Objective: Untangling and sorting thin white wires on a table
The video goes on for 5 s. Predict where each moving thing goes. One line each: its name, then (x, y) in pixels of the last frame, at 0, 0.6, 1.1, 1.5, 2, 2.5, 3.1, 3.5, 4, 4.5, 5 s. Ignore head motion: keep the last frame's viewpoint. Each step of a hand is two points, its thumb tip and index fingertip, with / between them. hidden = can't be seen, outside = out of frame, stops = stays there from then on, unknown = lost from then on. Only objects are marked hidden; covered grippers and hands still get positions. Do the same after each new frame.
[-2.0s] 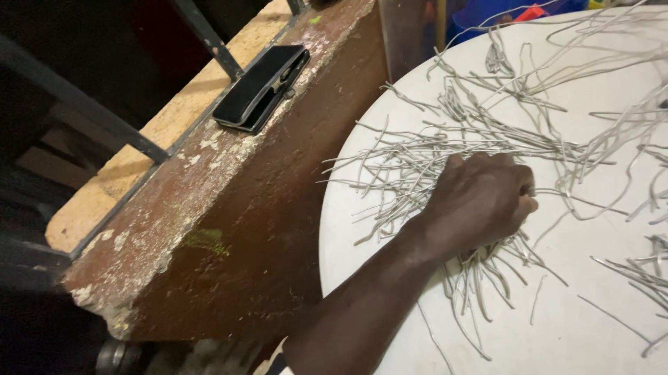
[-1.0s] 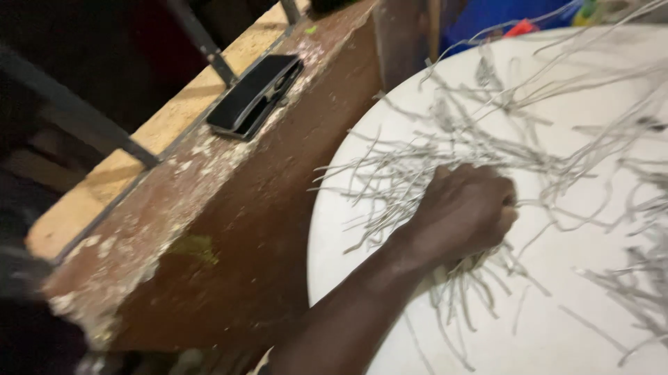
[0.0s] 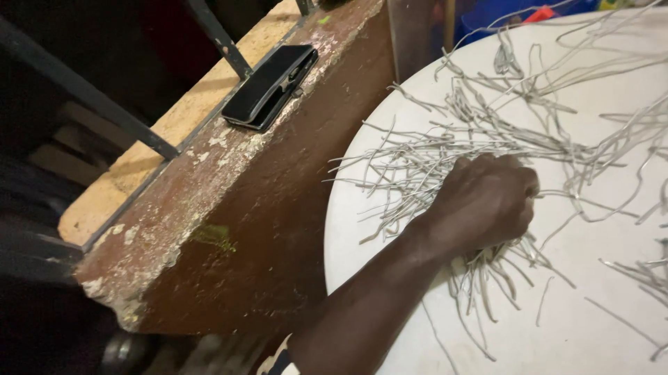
thin white wire piece: (572, 198) outside outside outside outside outside outside outside (662, 241) outside outside
left hand: (527, 206)/(527, 204) (528, 201)/(545, 187) (610, 221)/(605, 215) (656, 240)/(651, 236) (653, 249)/outside outside outside/(648, 271) outside/(628, 265) (644, 240)/(635, 249) outside outside
right hand: (615, 253)/(598, 252) outside outside outside outside outside outside outside outside/(638, 289) outside/(652, 291) outside/(661, 318)

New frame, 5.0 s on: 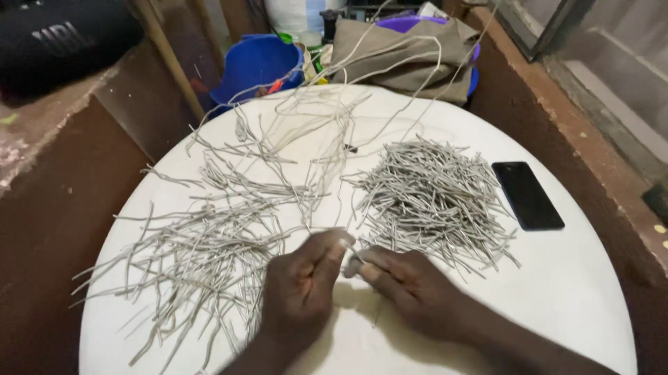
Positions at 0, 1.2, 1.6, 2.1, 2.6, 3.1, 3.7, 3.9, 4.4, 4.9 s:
thin white wire piece: (352, 250) (354, 246) (365, 265) (375, 271) (378, 266) (369, 259) (380, 247) hidden hidden hidden
left hand: (338, 252)/(353, 249) (345, 247)/(360, 244) (348, 267)/(357, 259) (355, 270)/(360, 261) (357, 273)/(358, 266) (345, 260)/(339, 266) (359, 264)/(362, 237) (274, 232)/(295, 217) (213, 250)/(240, 240) (232, 230)/(258, 226)
right hand: (361, 270)/(357, 290) (368, 267)/(363, 281) (389, 271)/(412, 286) (408, 274)/(393, 264) (413, 278)/(397, 259) (404, 268)/(389, 246) (402, 236)/(396, 218) (398, 236)/(392, 212) (380, 271)/(370, 256) (378, 274)/(370, 265)

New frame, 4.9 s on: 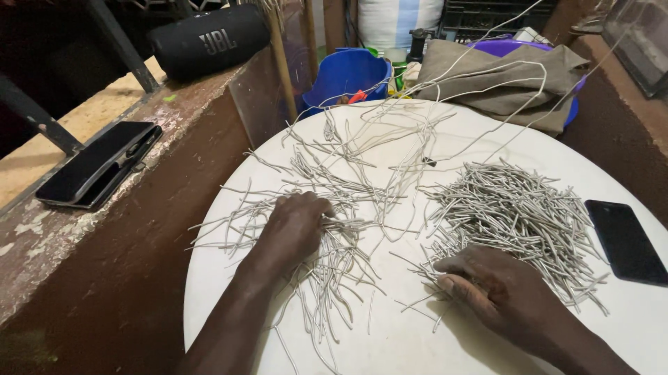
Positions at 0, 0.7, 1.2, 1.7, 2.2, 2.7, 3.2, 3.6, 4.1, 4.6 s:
thin white wire piece: hidden (349, 220) (411, 260) (430, 256) (445, 297) (454, 271) (451, 263) (437, 275) (441, 279) (437, 258)
left hand: (313, 218)/(334, 219) (330, 221)/(328, 227) (393, 252)/(395, 254) (421, 252)/(416, 261) (428, 297)/(427, 296) (447, 274)/(454, 280) (447, 268)/(445, 278) (430, 278)/(417, 280) (437, 279)/(430, 285) (438, 264)/(440, 276)
right hand: (446, 284)/(437, 275) (445, 284)/(436, 282) (436, 271)/(439, 273) (442, 265)/(439, 284) (453, 301)/(469, 325) (456, 271)/(447, 285) (460, 261)/(462, 293) (450, 280)/(466, 306) (440, 288)/(458, 304) (442, 264)/(443, 296)

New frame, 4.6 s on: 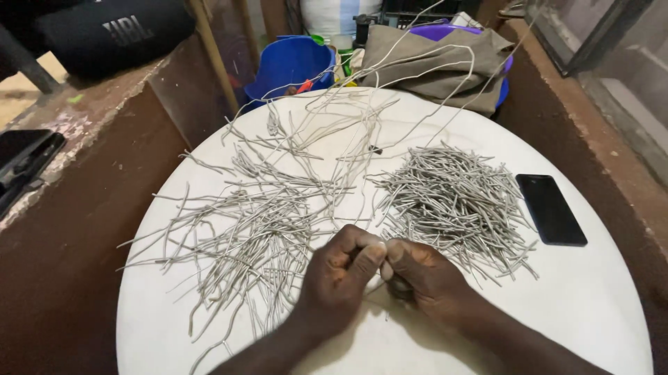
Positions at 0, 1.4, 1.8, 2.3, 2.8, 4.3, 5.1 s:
thin white wire piece: (383, 245) (391, 262) (392, 245) (398, 256) hidden hidden hidden
thin white wire piece: hidden hidden hidden hidden hidden (380, 246) (393, 254)
left hand: (382, 251)/(386, 263) (381, 276)/(374, 276) (392, 256)/(392, 267) (395, 269)/(385, 276) (380, 248)/(385, 219) (370, 250)/(364, 255) (376, 265)/(373, 261)
right hand: (390, 250)/(394, 281) (398, 260)/(419, 279) (391, 247)/(399, 274) (406, 251)/(423, 272) (417, 228)/(408, 212) (396, 250)/(402, 257) (402, 256)/(422, 277)

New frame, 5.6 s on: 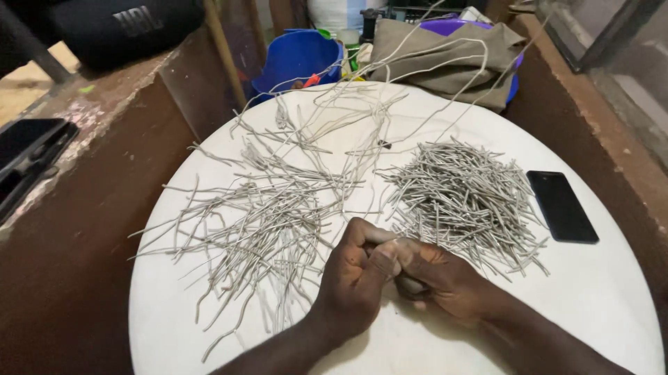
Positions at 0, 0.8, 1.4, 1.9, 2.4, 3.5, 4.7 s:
thin white wire piece: (397, 244) (407, 258) (388, 259) (402, 257) (409, 247) hidden hidden
left hand: (389, 247)/(389, 247) (387, 264)/(390, 250) (375, 259)/(374, 250) (378, 267)/(384, 253) (398, 253)/(404, 255) (295, 235)/(288, 239) (335, 218)/(333, 214)
right hand: (404, 250)/(389, 267) (414, 257)/(433, 277) (399, 263)/(413, 284) (411, 269)/(426, 281) (421, 264)/(415, 285) (407, 244)/(402, 230) (390, 247)/(369, 240)

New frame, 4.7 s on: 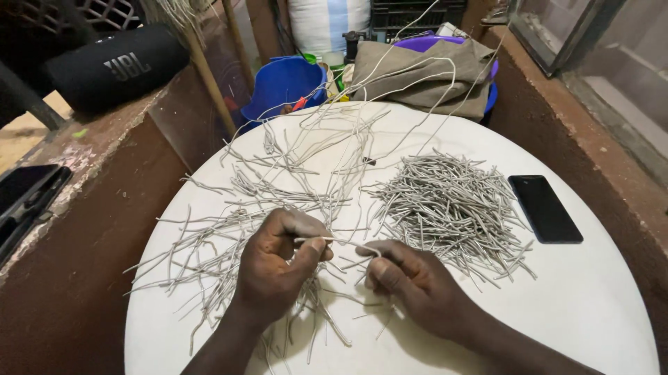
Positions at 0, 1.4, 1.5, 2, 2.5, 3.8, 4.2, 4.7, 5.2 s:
thin white wire piece: (342, 241) (378, 265) (373, 268) (370, 248) (382, 261) (375, 254) (369, 245) (367, 248) (391, 282)
left hand: (320, 240)/(317, 237) (368, 271)/(375, 272) (364, 268)/(377, 267) (360, 250)/(366, 268) (372, 269)/(368, 273) (365, 263)/(367, 262) (362, 253)/(370, 251) (353, 252)/(356, 246) (363, 296)/(379, 284)
right hand: (376, 266)/(356, 259) (385, 266)/(377, 289) (383, 266)/(374, 290) (384, 247)/(380, 269) (394, 258)/(407, 276) (387, 260)/(403, 274) (374, 259)/(369, 282) (382, 261)/(382, 280) (397, 276)/(397, 287)

